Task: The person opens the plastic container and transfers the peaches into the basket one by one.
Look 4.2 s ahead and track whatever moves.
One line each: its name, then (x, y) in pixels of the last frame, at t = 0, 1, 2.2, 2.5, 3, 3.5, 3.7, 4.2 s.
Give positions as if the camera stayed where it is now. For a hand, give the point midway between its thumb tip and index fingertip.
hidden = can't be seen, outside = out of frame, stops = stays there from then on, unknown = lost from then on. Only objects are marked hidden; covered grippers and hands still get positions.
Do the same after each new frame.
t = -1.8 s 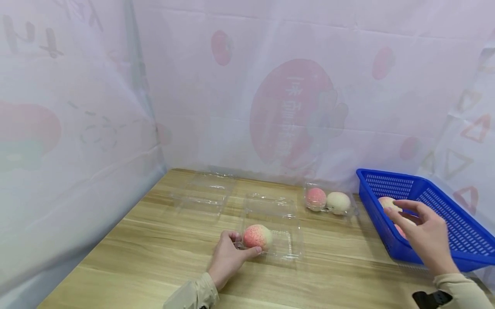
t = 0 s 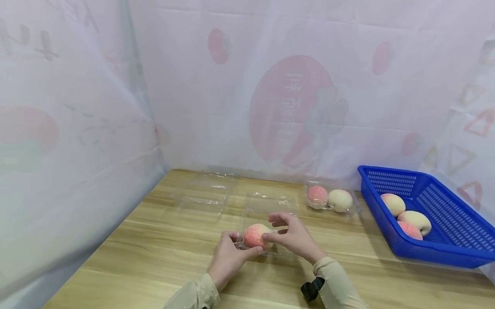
pink and yellow peach: (258, 237) (259, 235) (259, 236) (261, 235) (261, 235) (262, 234) (263, 234) (269, 229)

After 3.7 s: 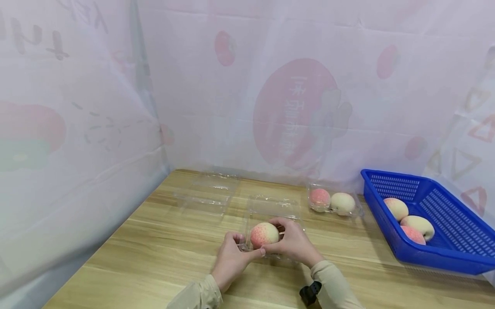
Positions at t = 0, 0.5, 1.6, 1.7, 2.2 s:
pink and yellow peach: (265, 235) (272, 231) (318, 205) (323, 205) (360, 202)
right hand: (258, 234) (264, 230) (312, 204) (317, 205) (351, 200)

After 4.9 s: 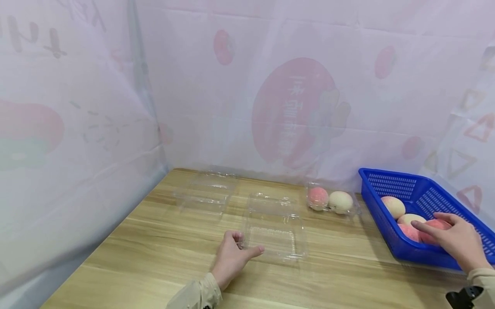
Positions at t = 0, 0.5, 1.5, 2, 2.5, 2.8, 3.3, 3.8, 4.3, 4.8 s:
pink and yellow peach: (436, 231) (458, 245) stops
left hand: (247, 241) (247, 242) (247, 241) (247, 241) (246, 241) (246, 241) (246, 241) (247, 238) (241, 233) (240, 225)
right hand: (421, 216) (418, 217) (380, 218) (357, 219) (313, 229) (300, 237) (298, 244) (298, 244) (298, 245) (299, 233)

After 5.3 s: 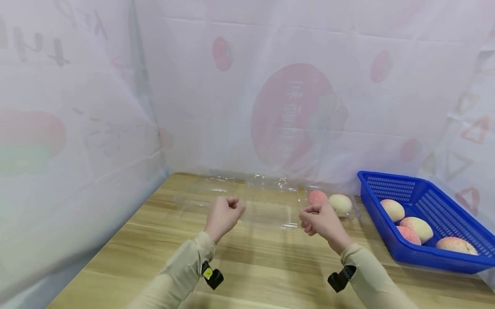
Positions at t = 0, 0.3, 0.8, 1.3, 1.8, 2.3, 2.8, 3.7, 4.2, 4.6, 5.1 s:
empty clear plastic clamshell container: (271, 203) (266, 201) (259, 201) stops
left hand: (236, 206) (228, 201) (227, 202) (241, 207) (262, 206) (292, 221) (304, 219) (303, 208) (297, 211) stops
right hand: (293, 214) (286, 207) (279, 211) (282, 213) (318, 223) (340, 226) (349, 221) unknown

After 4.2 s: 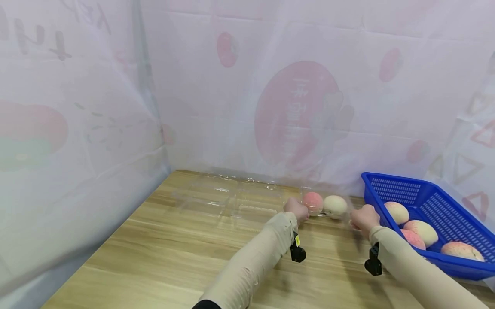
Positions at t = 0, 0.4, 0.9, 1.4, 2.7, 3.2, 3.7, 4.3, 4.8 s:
clear plastic clamshell container with two peaches: (325, 205) (326, 206) (326, 206) (325, 206) (311, 220) (303, 246) (295, 261) (288, 258) (288, 258)
left hand: (299, 212) (299, 210) (299, 209) (298, 208) (278, 227) (263, 257) (254, 272) (247, 267) (249, 250)

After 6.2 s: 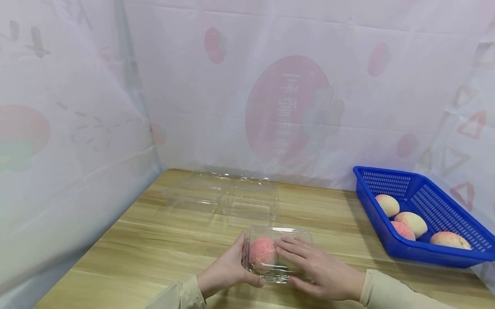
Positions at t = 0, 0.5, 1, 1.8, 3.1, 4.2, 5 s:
right hand: (275, 263) (276, 263) (272, 263) (270, 264) (271, 262) (271, 254) (275, 241)

